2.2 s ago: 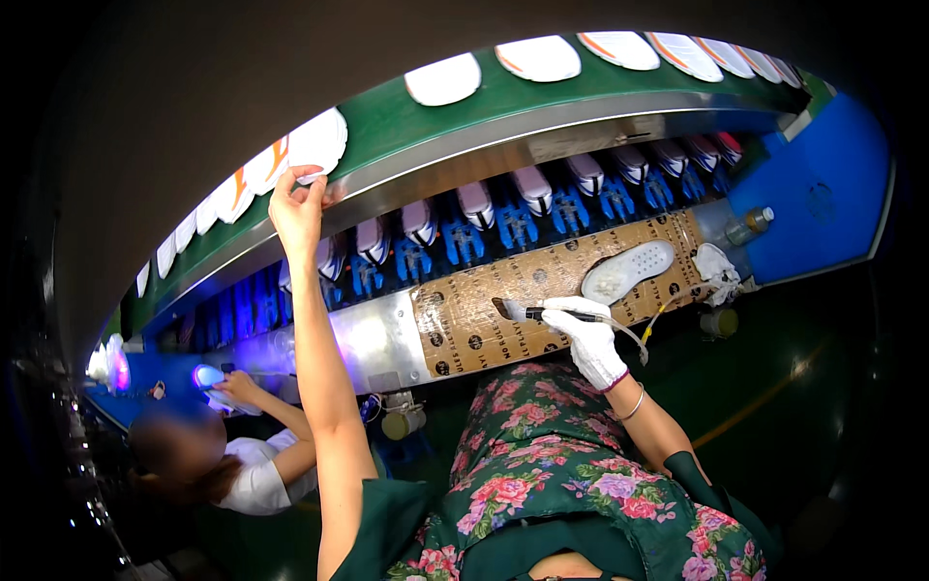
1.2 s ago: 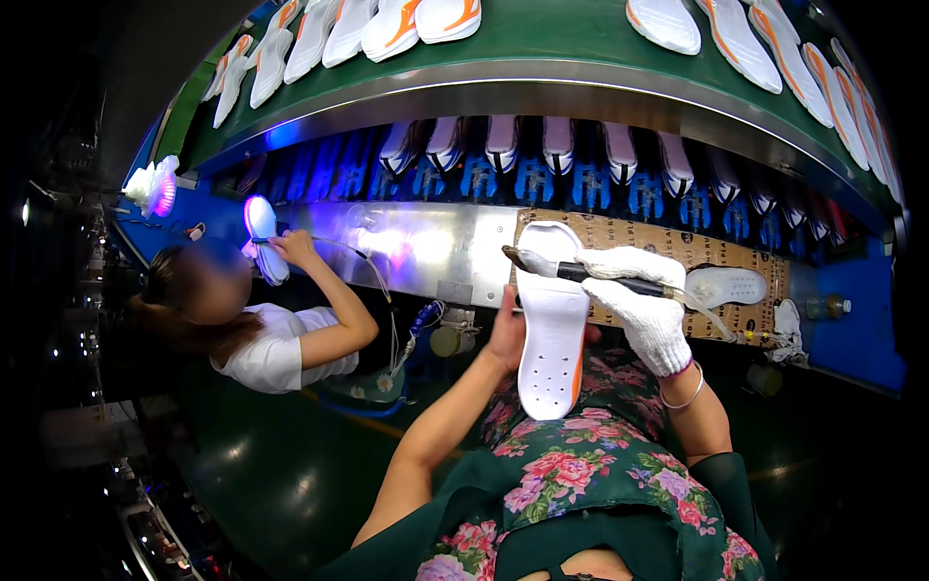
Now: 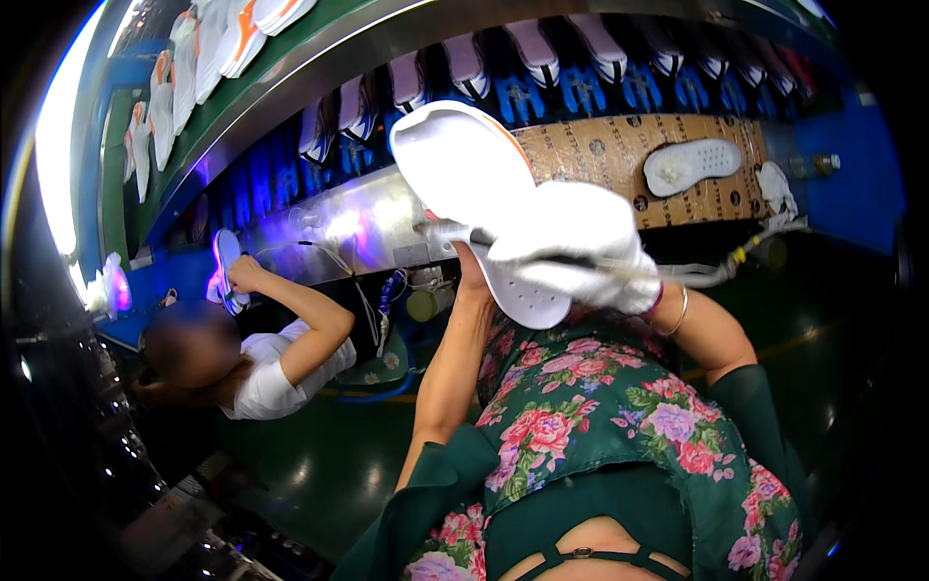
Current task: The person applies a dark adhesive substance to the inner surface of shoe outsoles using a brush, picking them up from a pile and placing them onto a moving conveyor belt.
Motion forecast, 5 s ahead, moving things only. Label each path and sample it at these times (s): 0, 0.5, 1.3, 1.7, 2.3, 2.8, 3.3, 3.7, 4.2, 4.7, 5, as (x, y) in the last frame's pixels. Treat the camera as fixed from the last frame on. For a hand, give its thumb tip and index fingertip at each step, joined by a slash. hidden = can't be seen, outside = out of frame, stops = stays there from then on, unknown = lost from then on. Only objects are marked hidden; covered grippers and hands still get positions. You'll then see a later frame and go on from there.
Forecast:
glue brush with feed tube: (479, 237) (478, 223) (484, 268) (499, 268) (489, 288) (513, 273) (545, 162) (538, 203) (516, 121) (515, 137) (492, 168)
white outsole with orange trim: (479, 208) (437, 178) (416, 164) (450, 151) (531, 176) (534, 185) (525, 180) (521, 174) (503, 172) (496, 157) (488, 127)
left hand: (412, 213)/(503, 168) (394, 195)/(495, 171) (352, 178)/(455, 143) (371, 142)/(498, 132) (494, 119)/(541, 140) (525, 123)/(540, 153) (509, 163)/(544, 150) (444, 209)/(508, 166) (474, 205)/(533, 151) (474, 200)/(519, 148) (463, 190)/(504, 140)
right hand: (526, 253)/(505, 238) (510, 272)/(488, 255) (520, 299)/(504, 293) (522, 305)/(503, 298) (524, 316)/(505, 311) (547, 282)/(534, 274) (579, 172)/(570, 157) (570, 230)/(562, 215) (555, 209)/(537, 153) (540, 201)/(532, 164) (532, 213)/(522, 177)

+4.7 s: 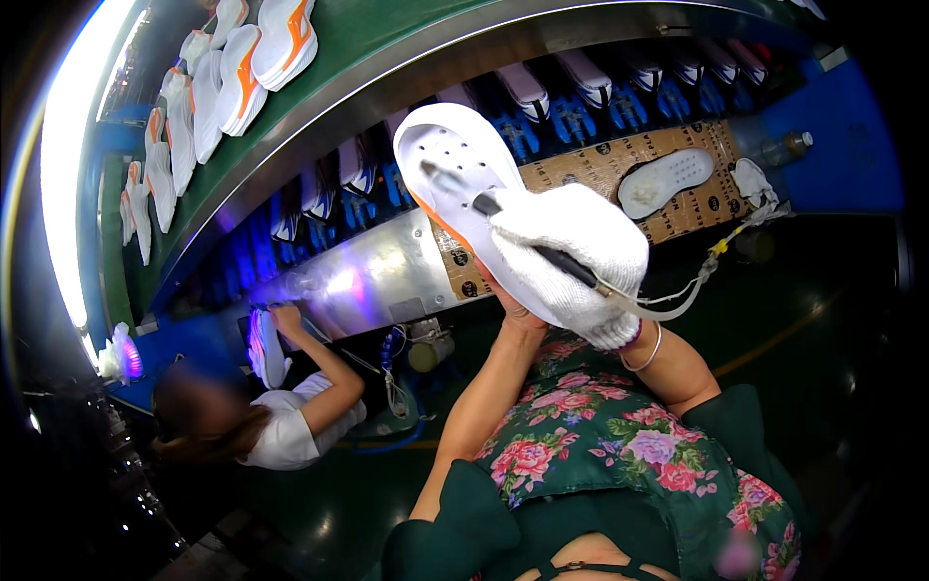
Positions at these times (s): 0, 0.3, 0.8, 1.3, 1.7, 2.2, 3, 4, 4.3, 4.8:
glue brush with feed tube: (480, 202) (465, 232) (473, 223) (470, 286) (489, 261) (483, 328) (495, 294) (529, 300) (612, 237) (573, 259)
white outsole with orange trim: (476, 211) (465, 183) (446, 181) (421, 195) (422, 188) (428, 184) (483, 185) (459, 195) (416, 79) outside
left hand: (460, 255)/(498, 197) (448, 247)/(482, 191) (425, 234)/(488, 172) (398, 229)/(462, 169) (382, 241)/(457, 159) (356, 230)/(487, 178) (363, 210)/(507, 169) (377, 256)/(481, 193) (308, 160)/(419, 53) (387, 4)/outside
right hand: (511, 255)/(497, 226) (505, 267)/(491, 237) (510, 269)/(495, 238) (510, 301)/(491, 281) (518, 300)/(503, 287) (515, 337)/(502, 329) (525, 335)/(505, 328) (567, 303)/(562, 281) (639, 244)/(635, 227) (594, 263)/(591, 247)

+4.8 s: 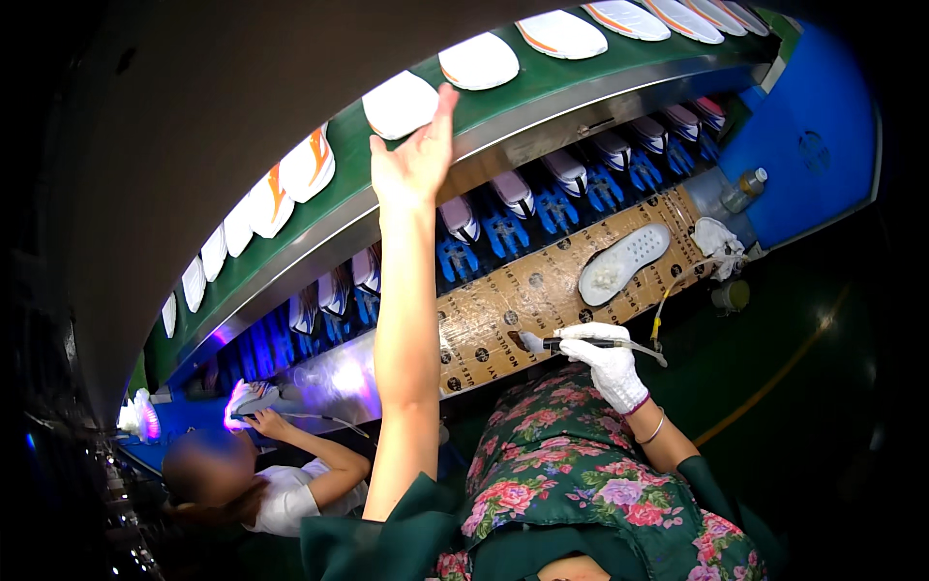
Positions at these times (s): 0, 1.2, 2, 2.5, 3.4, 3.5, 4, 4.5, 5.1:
glue brush with feed tube: (547, 344) (535, 343) (510, 319) (425, 385) (427, 372) (424, 385) (416, 354) (414, 428) (418, 428)
white outsole with orange trim: (401, 105) (414, 87) stops
white outsole with orange trim: hidden hidden (286, 337) (470, 405) (472, 370) (464, 378) (440, 375) (386, 356) (374, 354)
left hand: (379, 129)/(439, 101) (303, 108)/(289, 100) (225, 376)/(217, 362) (400, 372)/(439, 345) (419, 375)/(479, 329) (409, 381)/(474, 337) (386, 386)/(452, 341) (354, 383)/(441, 349) (334, 374)/(406, 342)
right hand: (566, 345)/(563, 332) (550, 346)/(549, 337) (539, 317)/(530, 305) (458, 384)/(448, 363) (467, 388)/(443, 383) (459, 393)/(441, 384) (452, 385)/(433, 374) (445, 436)/(422, 432) (444, 446)/(427, 440)

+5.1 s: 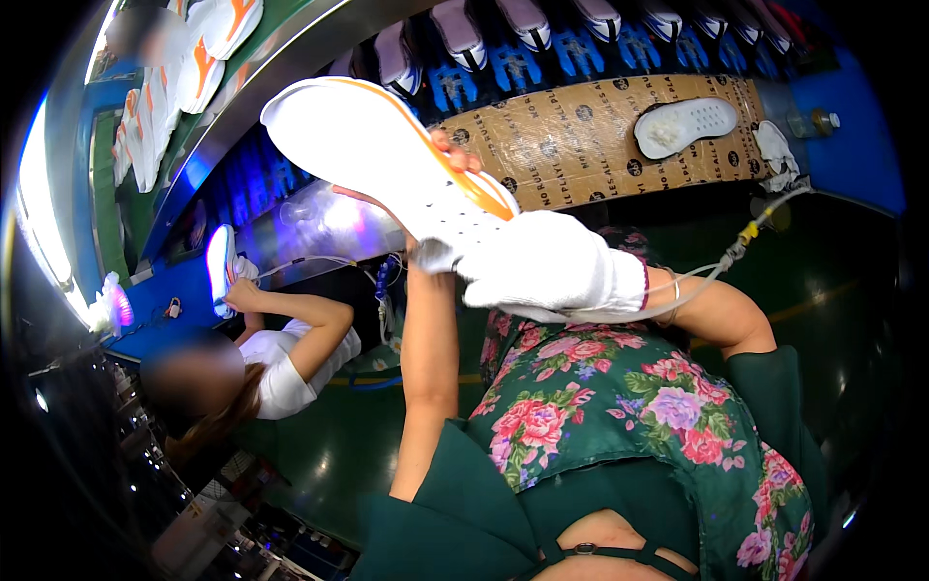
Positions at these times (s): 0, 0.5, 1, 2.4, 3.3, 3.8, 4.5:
glue brush with feed tube: (454, 261) (467, 227) (470, 243) (523, 159) (491, 101) (469, 138) (463, 187)
white outsole with orange trim: (392, 163) (394, 147) (469, 140) (505, 179) (500, 172) (488, 118) (439, 104)
left hand: (334, 192)/(440, 146) (324, 165)/(437, 110) (387, 106)/(498, 100) (490, 175)/(523, 154) (469, 204)/(519, 142) (458, 184)/(510, 125) (409, 154)/(492, 89)
right hand: (486, 288)/(468, 278) (504, 275)/(476, 268) (500, 279)/(477, 271) (558, 174)/(552, 162) (541, 188)/(519, 156) (511, 188)/(493, 158) (504, 212)/(487, 182)

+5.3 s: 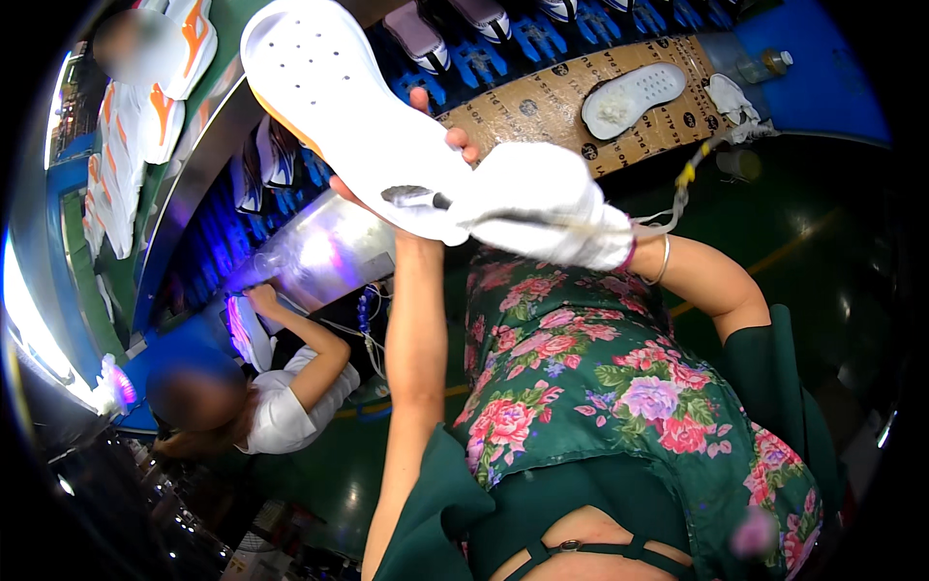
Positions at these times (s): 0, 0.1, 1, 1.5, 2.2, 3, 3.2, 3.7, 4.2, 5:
glue brush with feed tube: (438, 200) (443, 244) (444, 271) (452, 238) (469, 145) (561, 138) (561, 155) (572, 154) (662, 121) (500, 173)
white outsole with orange trim: outside outside outside outside outside outside outside outside outside (429, 38)
white outsole with orange trim: (356, 119) (364, 119) (400, 141) (401, 153) (429, 138) outside outside outside stops
left hand: (324, 187)/(425, 101) (313, 184)/(422, 106) (316, 140)/(422, 88) (330, 135)/(437, 93) (363, 157)/(443, 111) (245, 13)/outside outside outside outside (287, 102)/(450, 13)
right hand: (483, 243)/(458, 221) (479, 274)/(454, 265) (489, 289)/(472, 283) (493, 265)/(474, 263) (500, 149)/(488, 129) (599, 146)/(591, 125) (591, 160)/(585, 143) (605, 156)/(597, 143) (690, 139)/(694, 119) (549, 204)/(545, 195)

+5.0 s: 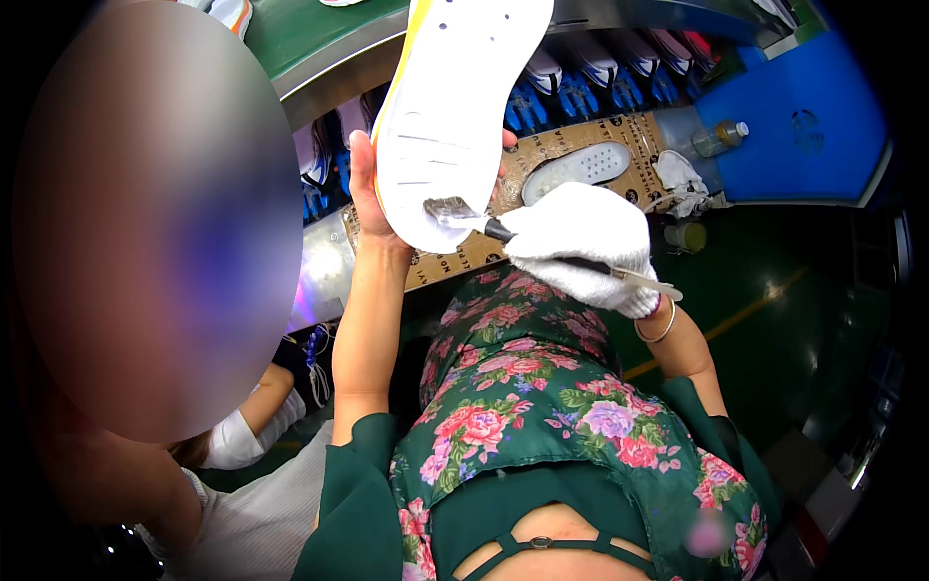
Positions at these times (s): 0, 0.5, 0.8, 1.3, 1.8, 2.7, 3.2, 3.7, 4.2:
glue brush with feed tube: (489, 225) (470, 241) (469, 242) (592, 215) (546, 222) (479, 226) (490, 214) (470, 188) (397, 224)
white outsole with orange trim: (453, 109) (461, 112) (459, 108) (431, 32) outside outside outside outside hidden
white outsole with orange trim: (232, 15) (232, 15) (232, 15) (232, 15) (232, 15) (234, 82) (203, 97) (255, 183) (395, 239)
left hand: (324, 135)/(465, 86) (333, 126)/(474, 96) (326, 136)/(465, 105) (313, 87)/(464, 5) outside (263, 44)/(249, 17) (223, 82)/(210, 62) (283, 197)/(229, 188) (354, 256)/(410, 212)
right hand: (525, 253)/(523, 244) (513, 266)/(514, 248) (509, 263)/(505, 242) (617, 216)/(621, 203) (573, 225)/(570, 212) (500, 221)/(496, 209) (510, 210)/(505, 199) (502, 176)/(487, 167) (434, 226)/(427, 206)

